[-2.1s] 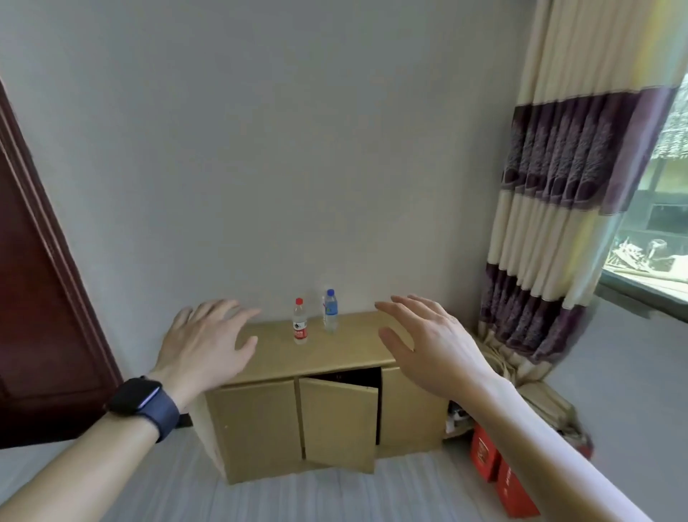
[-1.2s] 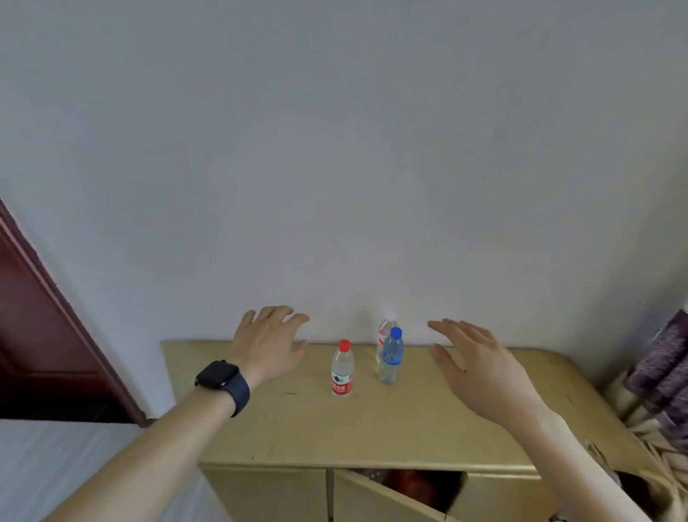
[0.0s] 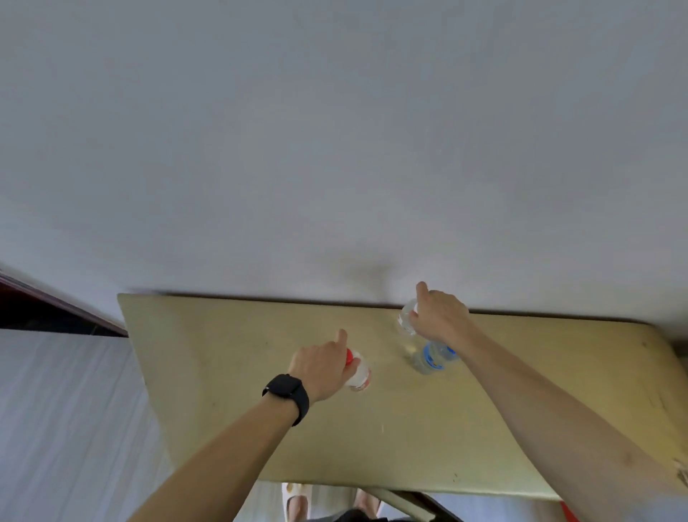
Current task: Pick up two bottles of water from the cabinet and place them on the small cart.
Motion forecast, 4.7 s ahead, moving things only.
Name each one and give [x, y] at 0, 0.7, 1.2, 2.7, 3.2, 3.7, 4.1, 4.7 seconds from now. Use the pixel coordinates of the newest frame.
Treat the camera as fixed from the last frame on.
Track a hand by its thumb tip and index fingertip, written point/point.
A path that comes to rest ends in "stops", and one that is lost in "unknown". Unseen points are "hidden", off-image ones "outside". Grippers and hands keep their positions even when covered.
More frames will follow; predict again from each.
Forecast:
red-capped water bottle: [358, 371] [341, 413] outside hidden hidden hidden hidden hidden
white-capped water bottle: [410, 320] [409, 507] outside hidden hidden hidden hidden hidden
left hand: [356, 353]/[340, 338] [351, 418]/[350, 402] outside unknown
right hand: [417, 306]/[425, 299] [429, 518]/outside unknown

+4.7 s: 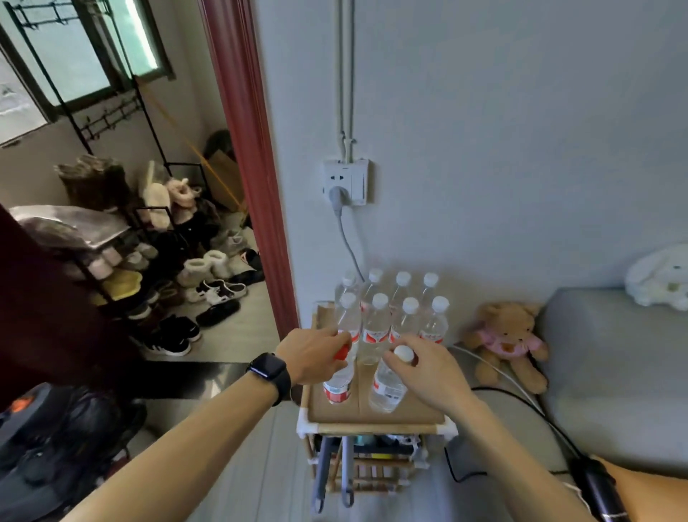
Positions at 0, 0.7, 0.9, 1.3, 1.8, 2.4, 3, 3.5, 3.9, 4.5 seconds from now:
red-capped water bottle: [339, 376] [343, 354] [342, 353] [343, 350] stops
white-capped water bottle: [391, 381] [376, 354] [378, 355] [379, 355] [375, 355] [374, 348] stops
left hand: [349, 359]/[346, 341] [349, 339]/[352, 322] [352, 340]/[344, 328] [352, 335]/[347, 322] [354, 333]/[348, 319] [356, 329]/[348, 315] [357, 326]/[349, 313] [360, 352]/[333, 318] [358, 364]/[343, 342] [359, 370]/[336, 343]
right hand: [384, 351]/[391, 358] [373, 337]/[374, 329] [366, 337]/[392, 333] [374, 331]/[389, 335] [371, 335]/[383, 333] [371, 330]/[381, 330] [375, 329]/[382, 329] [368, 346]/[386, 333] [360, 361]/[387, 330] [367, 360]/[389, 332]

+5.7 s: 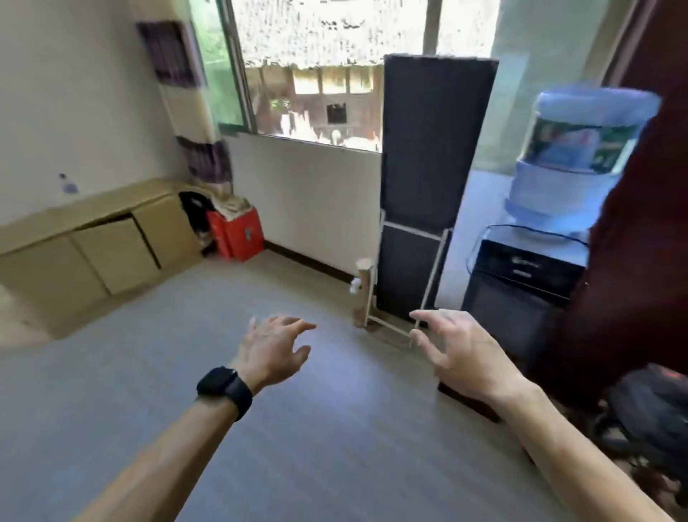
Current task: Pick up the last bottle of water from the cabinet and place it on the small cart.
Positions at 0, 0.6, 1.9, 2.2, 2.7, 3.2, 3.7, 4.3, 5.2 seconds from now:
blue-capped water bottle: [69, 188] [69, 188] [69, 188] [69, 188] [69, 188] [69, 188] [65, 189] [69, 194] [132, 184]
left hand: [311, 342]/[316, 318] [58, 236]/[55, 212] outside outside outside [16, 182]/[16, 180] [40, 210]/[38, 210] [48, 221]/[42, 219] [135, 191]/[145, 192]
right hand: [414, 332]/[410, 313] [141, 193]/[142, 180] [40, 124]/[40, 119] [33, 114]/[30, 109] [25, 126]/[24, 123] [48, 157]/[49, 155] [55, 175]/[63, 177] [62, 183]/[69, 183] [122, 166]/[124, 166]

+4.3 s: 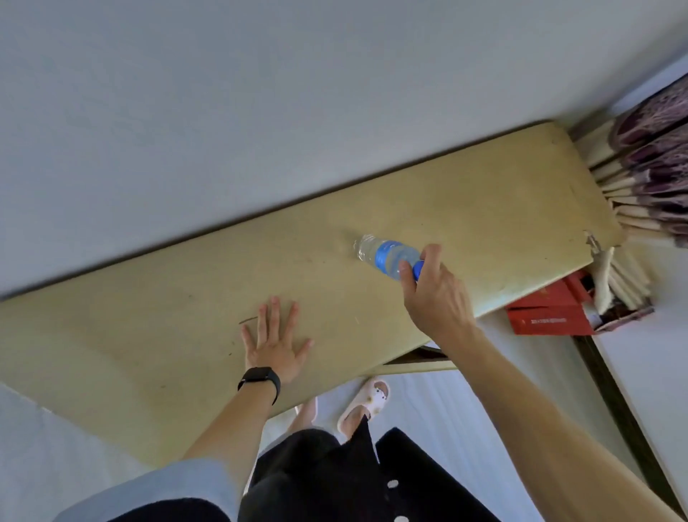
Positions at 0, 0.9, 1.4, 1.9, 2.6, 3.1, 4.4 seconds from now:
blue-capped water bottle: [388, 257] outside outside hidden hidden hidden hidden
left hand: [309, 336]/[291, 303] outside outside unknown
right hand: [406, 263]/[423, 263] outside unknown

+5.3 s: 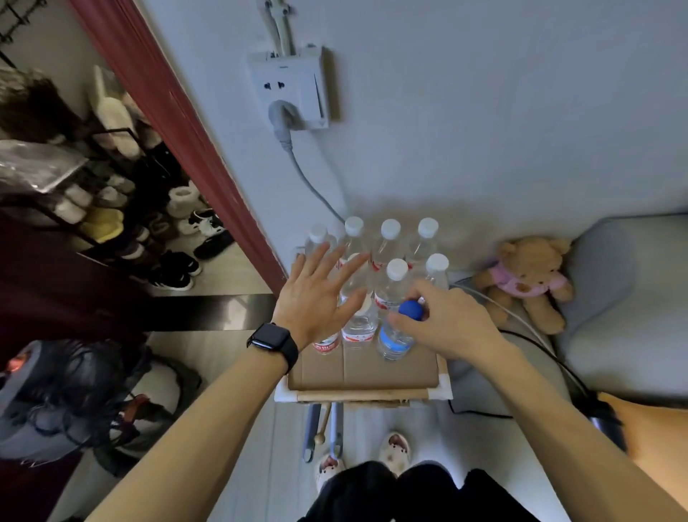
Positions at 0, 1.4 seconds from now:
right hand: [389, 310]/[416, 310] [396, 309]/[398, 307]

